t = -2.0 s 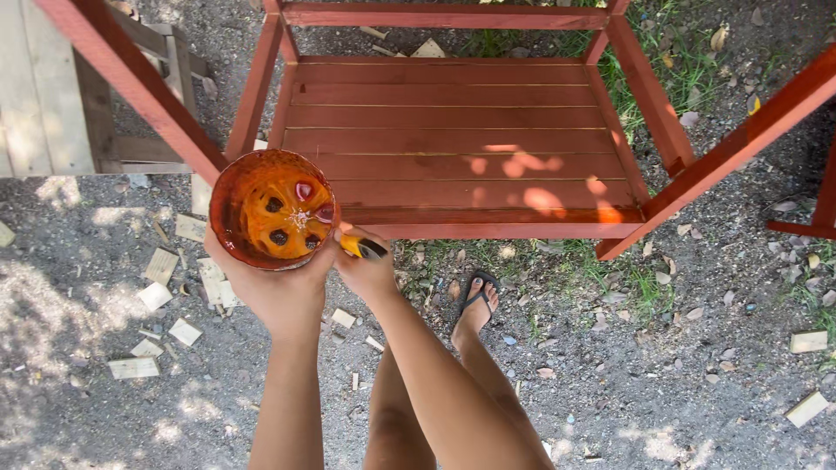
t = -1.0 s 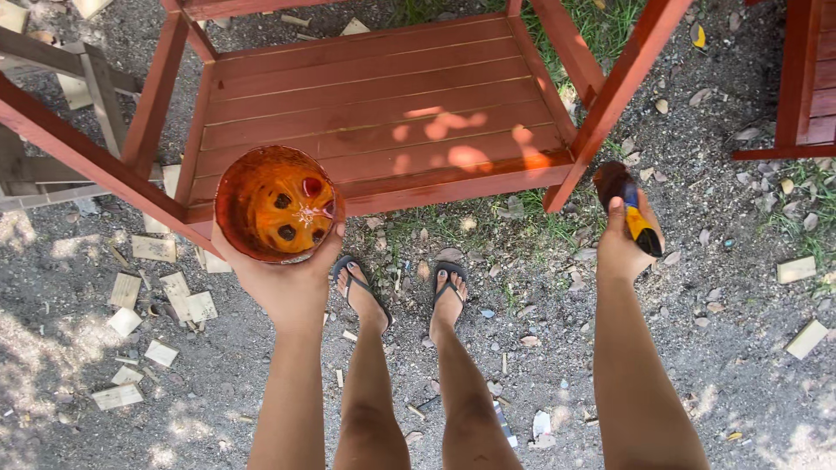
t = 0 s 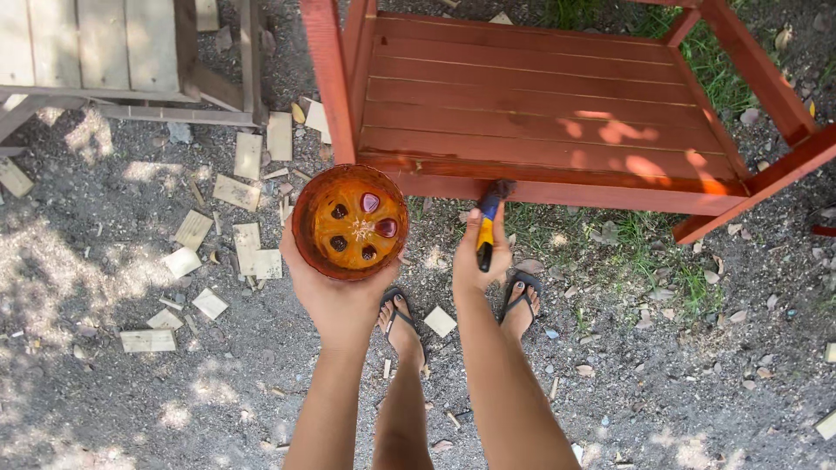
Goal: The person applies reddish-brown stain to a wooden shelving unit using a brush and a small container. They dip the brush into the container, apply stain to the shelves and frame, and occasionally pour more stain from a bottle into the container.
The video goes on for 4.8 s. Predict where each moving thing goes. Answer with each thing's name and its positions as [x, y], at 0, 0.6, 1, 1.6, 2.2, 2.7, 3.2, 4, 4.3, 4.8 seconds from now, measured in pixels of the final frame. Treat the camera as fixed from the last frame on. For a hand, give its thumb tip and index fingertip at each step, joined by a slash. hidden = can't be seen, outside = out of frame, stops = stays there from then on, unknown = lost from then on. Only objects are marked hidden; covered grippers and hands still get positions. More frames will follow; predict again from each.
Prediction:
cut plastic bottle container of stain: [350, 222] [214, 247] [264, 244] [373, 256] outside outside hidden hidden hidden hidden
paintbrush with yellow and black handle: [489, 223] [350, 211] [559, 217] [665, 185] outside hidden hidden hidden hidden hidden
left hand: [396, 254]/[303, 209] [278, 270]/[158, 246] [320, 269]/[210, 238] [434, 285]/[303, 240] outside unknown
right hand: [475, 211]/[499, 199] [334, 217]/[346, 191] [544, 215]/[565, 198] [659, 178]/[670, 148] outside unknown

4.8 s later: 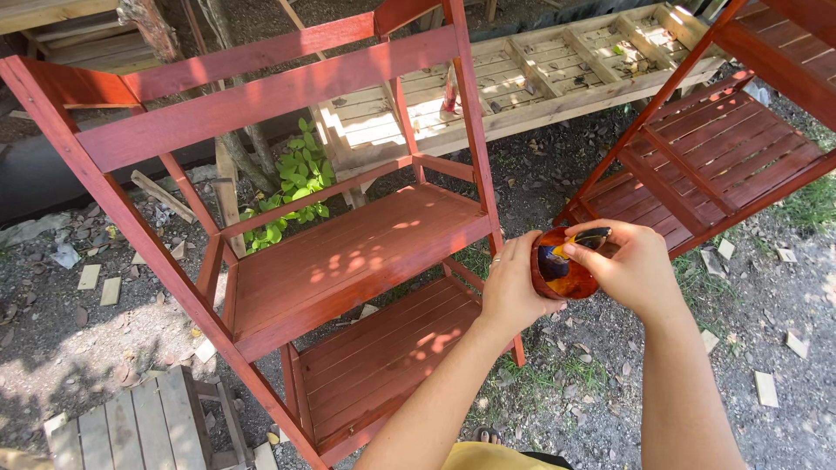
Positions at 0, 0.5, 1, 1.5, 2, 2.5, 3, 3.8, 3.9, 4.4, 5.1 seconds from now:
cut plastic bottle container of stain: [563, 265] [532, 259] [439, 231] [464, 160] [434, 128] [404, 151] [398, 207] [343, 218] [340, 221] [319, 231] [365, 215]
paintbrush with yellow and black handle: [564, 251] [535, 252] [450, 231] [479, 148] [446, 109] [409, 132] [400, 190] [343, 209] [340, 213] [315, 220] [371, 210]
left hand: [563, 307]/[539, 233] [534, 300]/[503, 233] [458, 266]/[409, 212] [490, 184]/[438, 145] [461, 139]/[408, 118] [433, 160]/[380, 150] [420, 218]/[369, 205] [359, 231]/[310, 210] [355, 235]/[307, 213] [328, 250]/[293, 218] [364, 233]/[337, 196]
right hand: [568, 250]/[571, 234] [535, 242]/[540, 233] [454, 223]/[458, 208] [509, 128]/[509, 115] [430, 96]/[418, 90] [398, 80]/[397, 78] [421, 178]/[397, 168] [342, 212]/[341, 203] [338, 213]/[337, 206] [313, 230]/[305, 215] [364, 215]/[365, 208]

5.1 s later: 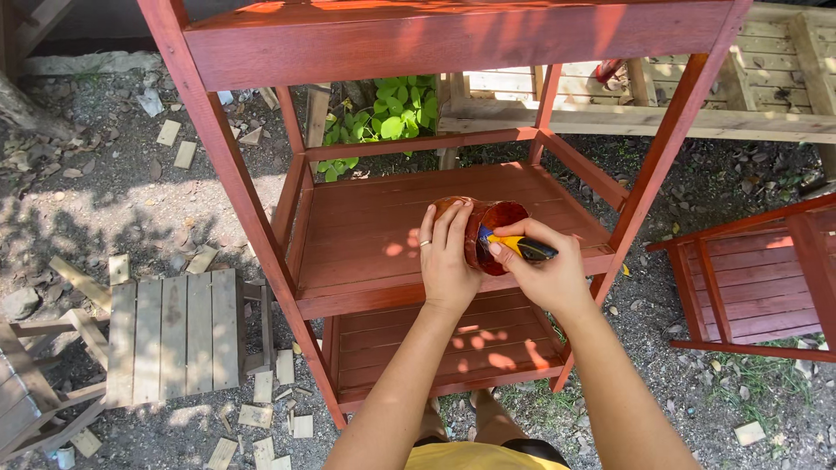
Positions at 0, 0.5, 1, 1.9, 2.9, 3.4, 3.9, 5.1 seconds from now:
cut plastic bottle container of stain: [489, 234] [513, 234] [445, 224] [444, 209] [407, 229] [323, 217] [323, 216] [328, 223]
paintbrush with yellow and black handle: [506, 243] [527, 239] [519, 230] [512, 206] [472, 190] [411, 163] [362, 168] [357, 172]
left hand: [476, 250]/[467, 202] [495, 258]/[491, 204] [469, 251]/[416, 202] [470, 236]/[414, 192] [433, 248]/[374, 226] [351, 219]/[300, 217] [346, 220]/[305, 211] [348, 225]/[308, 224]
right hand: [494, 246]/[498, 235] [516, 241]/[517, 231] [545, 228]/[539, 225] [525, 215]/[523, 198] [486, 179]/[474, 179] [416, 154]/[415, 157] [360, 158]/[367, 160] [353, 170]/[356, 170]

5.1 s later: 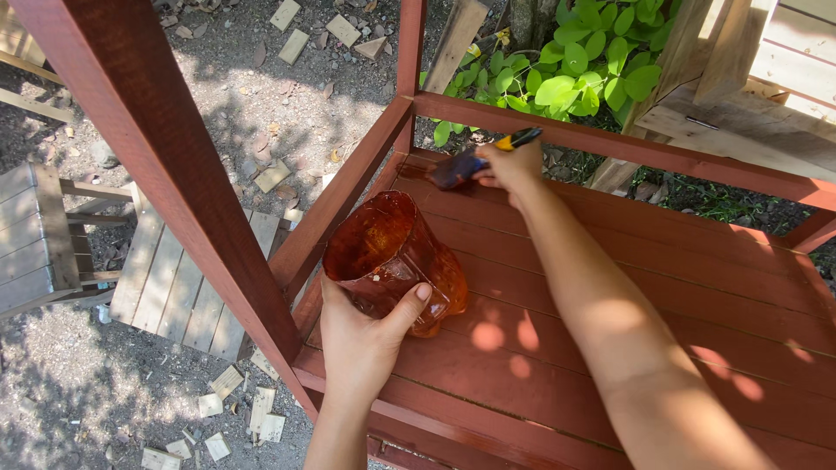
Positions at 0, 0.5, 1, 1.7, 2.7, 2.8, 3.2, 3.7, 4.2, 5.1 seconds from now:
cut plastic bottle container of stain: [395, 264] [391, 259] [394, 255] [415, 247] [458, 240] [449, 240] [433, 245] [434, 252] [520, 252] [526, 235]
paintbrush with yellow and black handle: [483, 155] [449, 146] [450, 145] [617, 197] [701, 217] [636, 211] [590, 186] [509, 179] [717, 283] [597, 277]
left hand: [426, 285]/[363, 247] [423, 279]/[364, 241] [426, 277]/[368, 236] [446, 270]/[385, 226] [493, 268]/[424, 217] [484, 268]/[418, 221] [468, 271]/[401, 225] [468, 285]/[403, 229] [518, 302]/[489, 217] [509, 241]/[516, 221]
right hand: [478, 150]/[483, 152] [444, 139]/[451, 142] [449, 137]/[466, 138] [618, 187]/[629, 192] [687, 224]/[693, 205] [627, 222]/[629, 203] [588, 200]/[583, 181] [506, 187]/[511, 174] [723, 264]/[723, 262] [583, 297]/[587, 247]

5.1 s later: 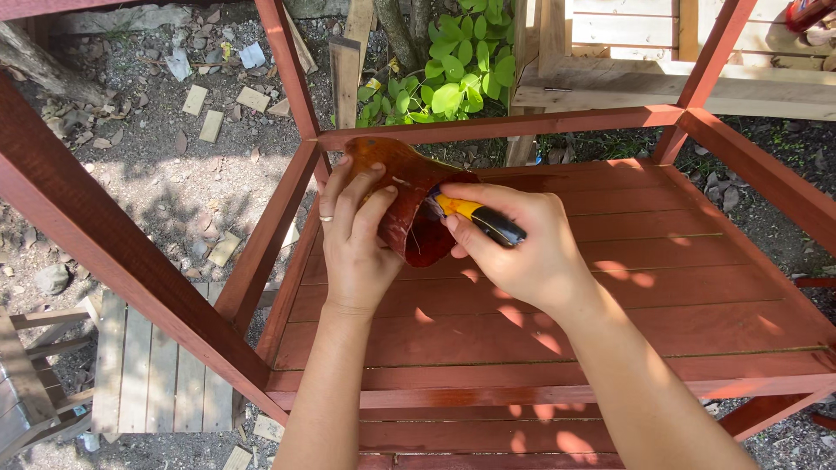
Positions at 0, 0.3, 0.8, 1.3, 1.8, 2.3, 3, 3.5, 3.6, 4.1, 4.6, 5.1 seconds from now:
cut plastic bottle container of stain: [408, 198] [431, 201] [468, 193] [529, 172] [544, 147] [531, 136] [533, 138] [534, 146] [533, 141] [531, 158] [524, 162] [537, 171]
paintbrush with yellow and black handle: [453, 206] [504, 203] [644, 148] [644, 159] [643, 168] [616, 158] [626, 159] [649, 148] [656, 141] [607, 154] [580, 167] [626, 160]
left hand: [403, 210]/[389, 188] [443, 226]/[396, 173] [479, 239]/[428, 170] [510, 188]/[548, 139] [526, 167]/[574, 128] [511, 161]/[560, 128] [507, 168]/[558, 110] [536, 199]/[512, 120] [537, 197]/[504, 124] [519, 207]/[502, 128] [519, 213]/[490, 136] [532, 221]/[503, 145]
right hand: [448, 223]/[441, 188] [527, 211]/[518, 189] [644, 123]/[651, 129] [636, 161]/[636, 156] [671, 148]/[665, 157] [646, 139]/[630, 144] [662, 144]/[640, 151] [702, 130]/[676, 135] [713, 127]/[689, 128] [605, 154]/[609, 151] [581, 172]/[585, 166] [626, 166]/[623, 158]

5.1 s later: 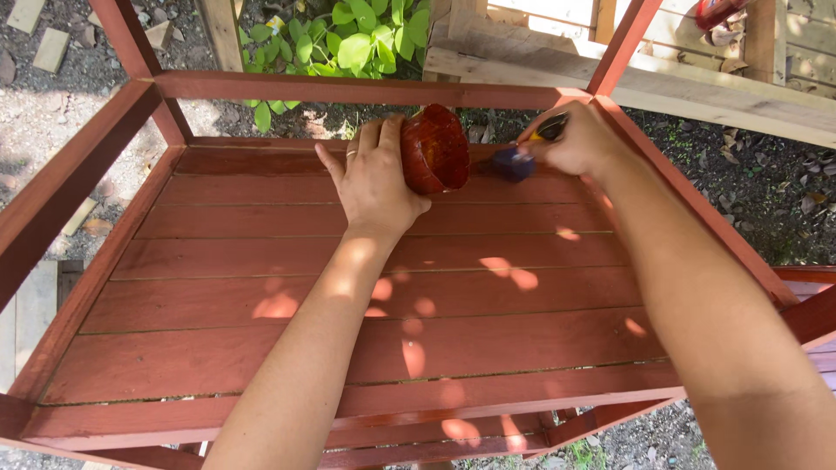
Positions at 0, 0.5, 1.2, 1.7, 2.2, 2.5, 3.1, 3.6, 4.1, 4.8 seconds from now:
cut plastic bottle container of stain: [431, 150] [431, 150] [423, 144] [393, 121] [357, 119] [349, 123] [283, 133] [235, 145] [272, 137] [292, 131]
paintbrush with yellow and black handle: [529, 146] [561, 150] [571, 140] [483, 132] [467, 128] [531, 139] [543, 139] [376, 125] [393, 106] [417, 98]
left hand: [424, 207]/[394, 115] [424, 206]/[392, 112] [420, 204]/[382, 107] [393, 186]/[346, 91] [368, 186]/[306, 90] [357, 190]/[296, 92] [304, 202]/[219, 109] [263, 212]/[169, 120] [295, 203]/[214, 114] [311, 197]/[238, 110]
right hand: [528, 152]/[526, 144] [553, 158]/[551, 149] [564, 136]/[565, 131] [476, 136]/[483, 127] [472, 136]/[466, 126] [537, 138]/[527, 132] [540, 125]/[537, 130] [379, 108]/[375, 109] [380, 101]/[382, 90] [401, 99]/[407, 94]

